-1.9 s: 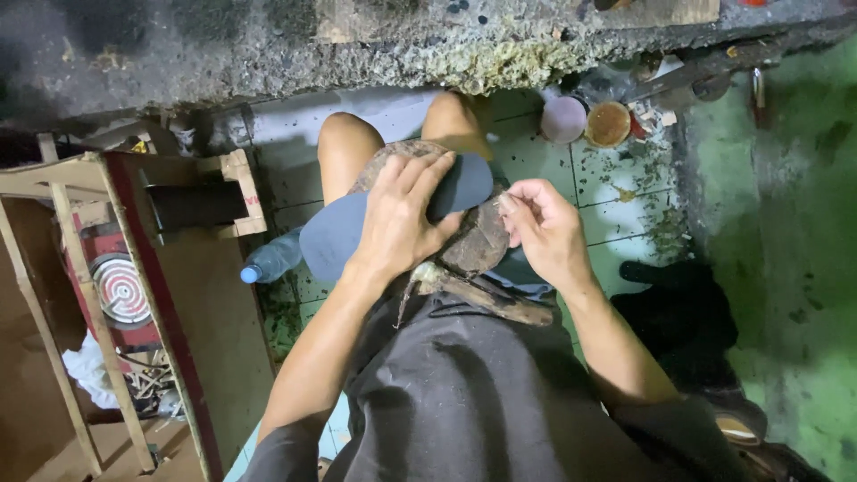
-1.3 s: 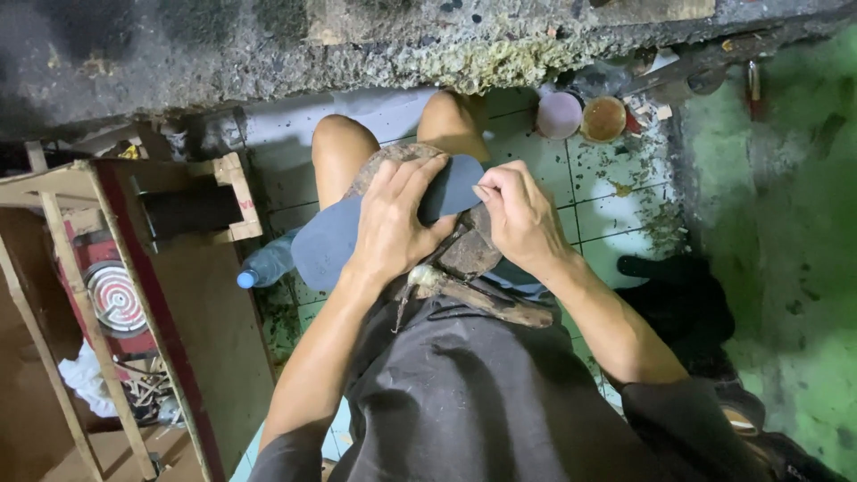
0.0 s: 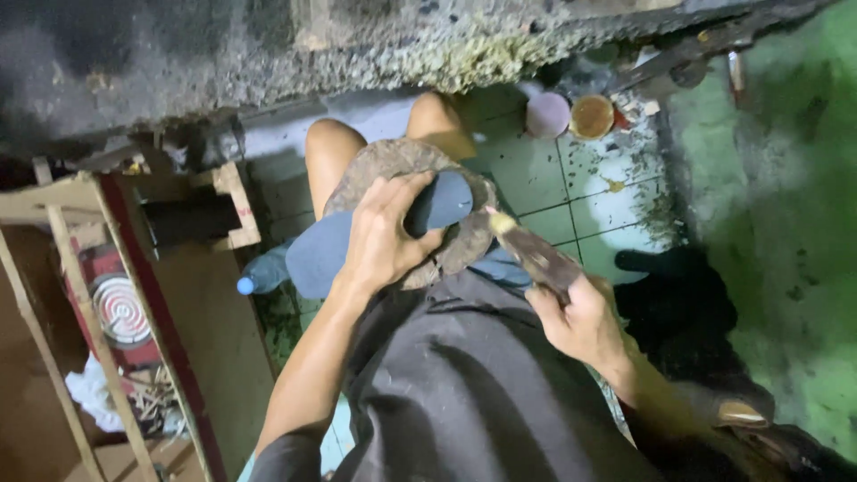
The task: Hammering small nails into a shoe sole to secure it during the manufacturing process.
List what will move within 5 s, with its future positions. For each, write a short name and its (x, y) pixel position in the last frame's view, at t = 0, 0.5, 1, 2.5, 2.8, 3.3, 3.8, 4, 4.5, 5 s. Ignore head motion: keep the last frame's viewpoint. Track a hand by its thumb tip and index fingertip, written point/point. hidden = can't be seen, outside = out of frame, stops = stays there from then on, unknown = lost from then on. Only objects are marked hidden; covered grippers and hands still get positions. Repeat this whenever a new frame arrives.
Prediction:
wooden-handled hammer: (529, 250) (644, 333) (487, 231) (469, 20) stops
small metal nail: hidden hidden hidden hidden (468, 132) (452, 221) (475, 184) (467, 184) (451, 183) (446, 181)
left hand: (439, 229)/(433, 174) (437, 228)/(430, 174) (439, 223)/(432, 170) (462, 233)/(440, 174) (441, 210)/(430, 180) (448, 224)/(450, 223) (448, 233)/(432, 166) (445, 234)/(428, 163) stops
right hand: (519, 285)/(518, 255) (542, 306)/(552, 292) (522, 241)/(541, 232) outside (481, 133)/(474, 132) (457, 221)/(449, 202) (491, 185)/(480, 169) (479, 180)/(469, 176) (477, 196)/(460, 188) (462, 193)/(458, 183)

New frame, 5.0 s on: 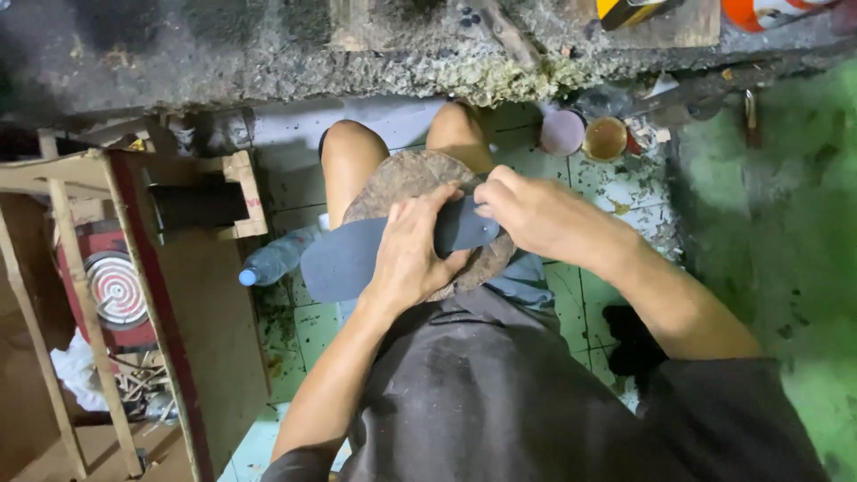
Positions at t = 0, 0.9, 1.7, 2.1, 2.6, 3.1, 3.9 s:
wooden-handled hammer: (506, 33) (542, 236) (499, 247) (489, 13) (484, 2) stops
dark blue-grey shoe sole: (384, 248) (386, 247) (383, 249) (388, 250) (383, 248) (391, 250) (401, 234)
left hand: (463, 248)/(455, 184) (460, 248)/(461, 198) (462, 249)/(463, 196) (471, 252)/(476, 205) (467, 243)/(473, 214) (474, 235)/(475, 200) (469, 228)/(459, 174)
right hand: (491, 215)/(487, 204) (540, 249)/(553, 250) (511, 275)/(528, 257) (498, 45)/(516, 35) outside outside outside

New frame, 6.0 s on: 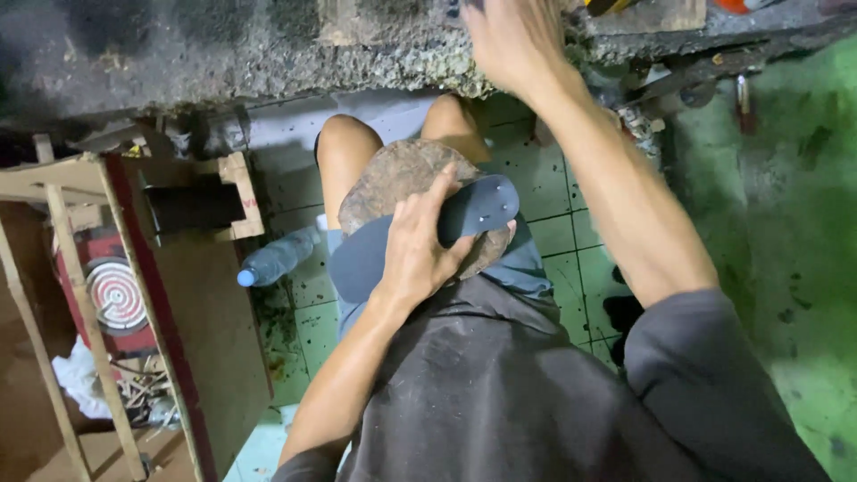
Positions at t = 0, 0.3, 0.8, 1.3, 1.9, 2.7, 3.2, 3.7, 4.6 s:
wooden-handled hammer: (462, 11) (544, 235) (636, 338) (503, 226) outside stops
small metal nail: hidden hidden hidden hidden hidden hidden hidden (450, 195) (478, 199)
left hand: (471, 232)/(452, 169) (462, 233)/(436, 165) (468, 235)/(440, 164) (474, 234)/(450, 170) (471, 237)/(458, 179) (484, 240)/(473, 184) (484, 221)/(481, 192) (452, 203)/(457, 206) (467, 241)/(452, 164)
right hand: (484, 25)/(483, 1) (548, 254)/(555, 253) (558, 295)/(565, 284) (533, 253)/(541, 256) outside outside outside (453, 200)/(449, 191) (489, 199)/(478, 194)

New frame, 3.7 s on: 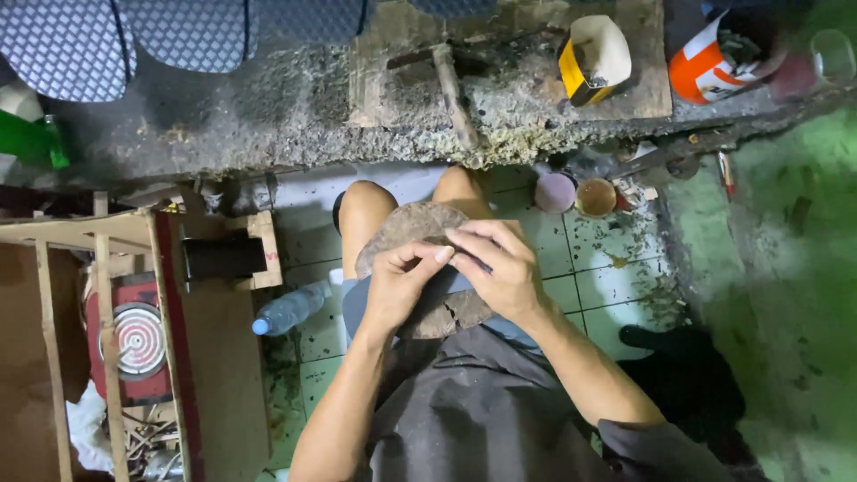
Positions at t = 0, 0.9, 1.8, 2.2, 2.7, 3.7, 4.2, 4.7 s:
wooden-handled hammer: (453, 91) (453, 91) (461, 97) (691, 402) (512, 269) (508, 93) stops
dark blue-grey shoe sole: (428, 284) (410, 287) (412, 286) (416, 287) (420, 284) (410, 287) (424, 278) (527, 320)
small metal nail: (449, 246) (474, 251) (478, 253) (476, 250) hidden hidden hidden hidden
left hand: (450, 253)/(455, 256) (465, 290)/(451, 220) (462, 287)/(441, 283) (466, 288)/(441, 285) (467, 287)/(444, 284) (466, 288)/(454, 255) (472, 287)/(468, 250) (571, 360)/(609, 350)
right hand: (450, 250)/(447, 242) (484, 251)/(474, 247) (457, 129)/(463, 128) (588, 372)/(574, 330) (534, 315)/(535, 310) (470, 237)/(473, 196) (461, 257)/(473, 241) (611, 308)/(587, 305)

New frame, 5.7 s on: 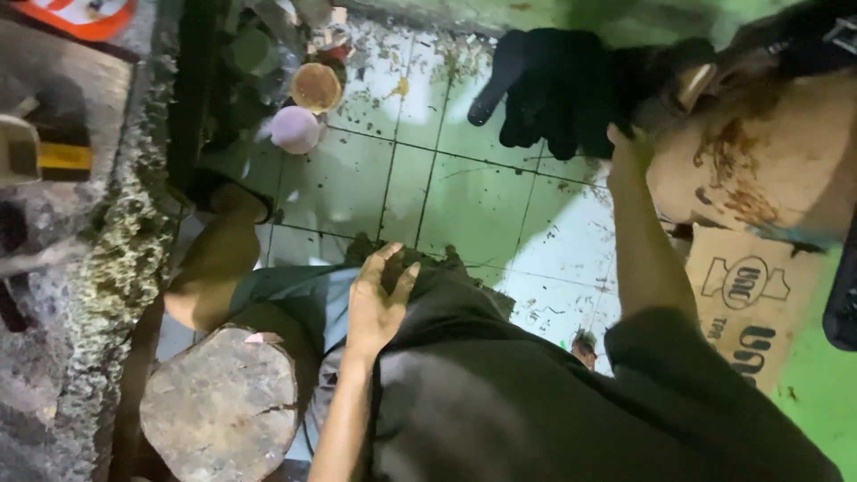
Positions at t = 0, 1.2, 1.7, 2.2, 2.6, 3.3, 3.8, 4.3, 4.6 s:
dark blue-grey shoe sole: hidden hidden hidden outside outside (184, 480) (181, 477) outside outside
left hand: (417, 270)/(400, 247) outside unknown
right hand: (603, 130)/(627, 134) (241, 264)/(230, 256) (222, 407)/(210, 411) (198, 430)/(180, 405) (201, 385)/(188, 376) (217, 410)/(203, 378) (7, 184)/outside (50, 136)/(52, 128) (16, 146)/(13, 135)

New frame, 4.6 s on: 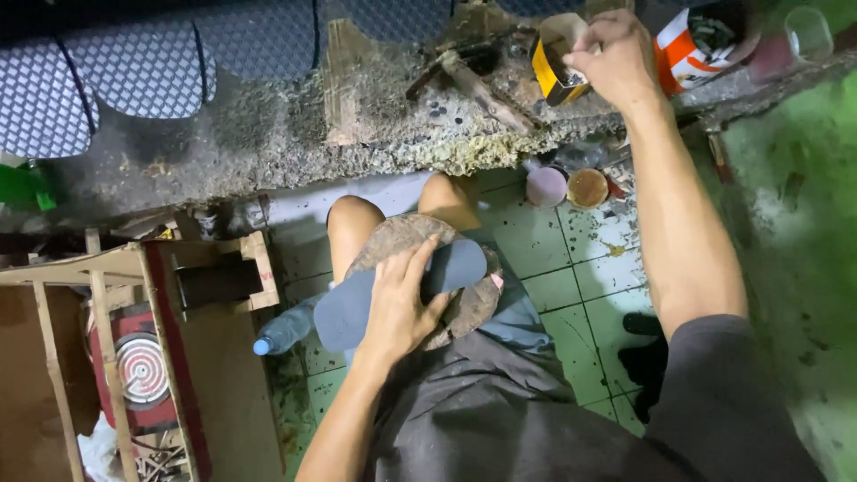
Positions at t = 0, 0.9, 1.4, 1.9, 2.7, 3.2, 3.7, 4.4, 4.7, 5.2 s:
wooden-handled hammer: (471, 83) (471, 83) (471, 83) (471, 83) (471, 83) (471, 83) (473, 114) (680, 442) (618, 397) (468, 98)
small metal nail: hidden hidden hidden (454, 310) (473, 274) (467, 277) stops
left hand: (447, 292)/(433, 238) (466, 292)/(449, 243) (457, 282)/(441, 246) (448, 311)/(454, 313) (447, 298)/(436, 245) (446, 298)/(434, 244) (446, 302)/(432, 250) (442, 299)/(434, 253) (442, 297)/(433, 250) (479, 291)/(445, 247)
right hand: (567, 56)/(577, 54) (560, 71)/(572, 71) (520, 137)/(509, 142) (461, 307)/(454, 299) (480, 274)/(475, 271) (481, 273)/(467, 260) (475, 141)/(479, 114) (529, 339)/(525, 340) (582, 345)/(564, 342) (466, 120)/(489, 124)

